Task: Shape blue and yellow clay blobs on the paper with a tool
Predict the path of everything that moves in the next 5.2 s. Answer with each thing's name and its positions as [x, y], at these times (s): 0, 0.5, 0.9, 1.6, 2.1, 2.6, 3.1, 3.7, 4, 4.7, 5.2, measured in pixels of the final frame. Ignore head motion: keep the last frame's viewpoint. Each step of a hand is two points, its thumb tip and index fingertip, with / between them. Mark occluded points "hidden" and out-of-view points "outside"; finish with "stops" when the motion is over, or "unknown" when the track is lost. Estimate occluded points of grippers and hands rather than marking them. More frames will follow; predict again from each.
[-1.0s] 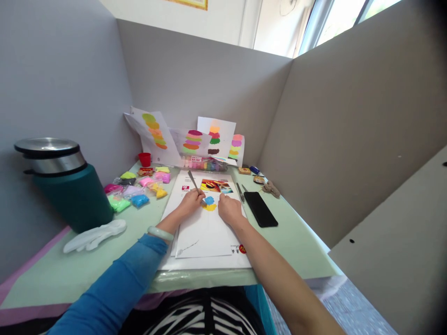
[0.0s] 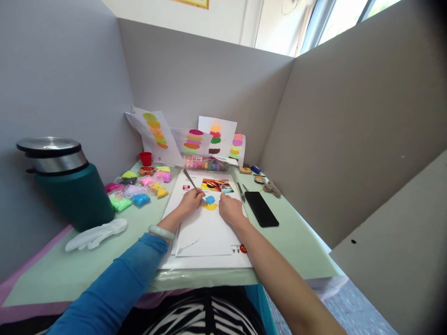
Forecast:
metal fork: [195, 187] [195, 187] [197, 188] [196, 188] [196, 188] [196, 188] [196, 189] [191, 182] [221, 187] [237, 187] [227, 190]
left hand: [203, 195]/[205, 197] [204, 195]/[206, 198] [206, 196]/[207, 199] [205, 196]/[206, 200] [205, 196]/[206, 200] [205, 197]/[206, 199] [204, 196]/[206, 200] [198, 186]/[202, 190] [212, 201]/[212, 205] [198, 197]/[201, 199] [196, 202]/[198, 201]
right hand: [222, 201]/[223, 199] [222, 201]/[223, 199] [223, 201]/[222, 199] [222, 201]/[223, 199] [222, 201]/[223, 199] [222, 201]/[223, 199] [222, 201]/[223, 199] [222, 196]/[222, 197] [218, 191]/[213, 188] [227, 189]/[225, 193] [217, 198]/[217, 200]

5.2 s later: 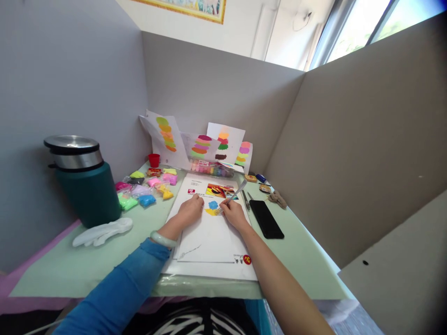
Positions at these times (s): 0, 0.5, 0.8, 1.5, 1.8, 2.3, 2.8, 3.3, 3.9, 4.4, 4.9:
metal fork: [232, 197] [235, 196] [233, 197] [234, 197] [234, 197] [231, 196] [231, 196] [231, 196] [231, 195] [206, 196] [195, 190]
left hand: [200, 206]/[202, 206] [200, 206]/[202, 206] [200, 206]/[202, 206] [200, 206]/[202, 206] [200, 206]/[202, 206] [200, 206]/[202, 206] [200, 206]/[202, 206] [200, 206]/[202, 206] [202, 209]/[204, 208] [217, 203]/[219, 203] [209, 195]/[213, 197]
right hand: [222, 204]/[221, 206] [227, 202]/[225, 203] [227, 202]/[226, 204] [227, 202]/[227, 203] [228, 201]/[227, 203] [224, 202]/[224, 203] [223, 202]/[223, 204] [224, 202]/[224, 204] [224, 200]/[223, 203] [209, 211]/[209, 210] [222, 199]/[219, 209]

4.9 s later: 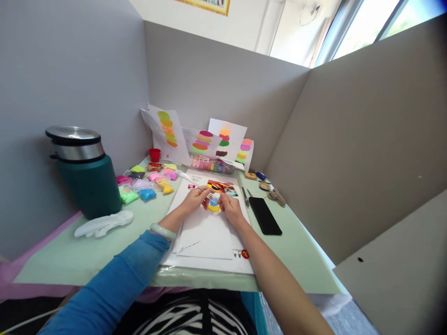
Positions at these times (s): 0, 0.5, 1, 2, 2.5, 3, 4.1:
left hand: [210, 190]/[214, 193] [207, 197]/[208, 197] [208, 198]/[210, 199] [205, 195]/[206, 197] stops

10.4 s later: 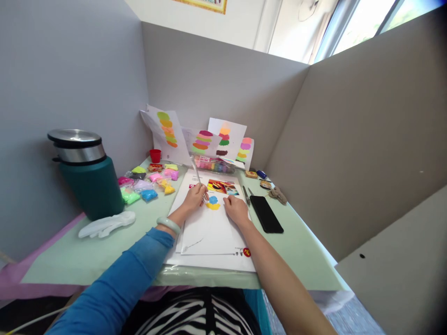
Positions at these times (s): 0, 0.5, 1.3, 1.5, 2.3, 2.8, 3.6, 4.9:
metal fork: [200, 182] [229, 191] [237, 193] [233, 194] [236, 193] stops
left hand: [204, 187]/[209, 192] [218, 201]/[216, 207] [202, 195]/[202, 197] [200, 199]/[203, 200] [201, 201]/[204, 201] [201, 200]/[204, 201] [201, 200]/[204, 201] [200, 198]/[195, 198]
right hand: [226, 198]/[227, 203] [225, 194]/[221, 199] [231, 194]/[228, 199] [228, 196]/[225, 200] [230, 196]/[228, 198] [230, 195]/[228, 198] [230, 195]/[228, 198] [236, 192]/[233, 202]

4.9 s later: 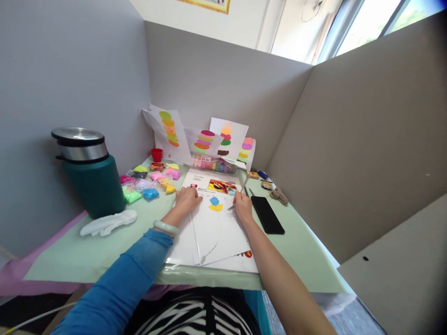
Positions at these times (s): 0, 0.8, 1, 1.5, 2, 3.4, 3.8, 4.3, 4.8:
metal fork: [240, 192] [241, 192] [240, 192] [241, 193] [241, 193] [231, 191] stops
right hand: [238, 192]/[234, 203] [238, 192]/[235, 202] [239, 192]/[235, 202] [239, 192]/[235, 202] [239, 192]/[235, 202] [226, 200]/[229, 203] stops

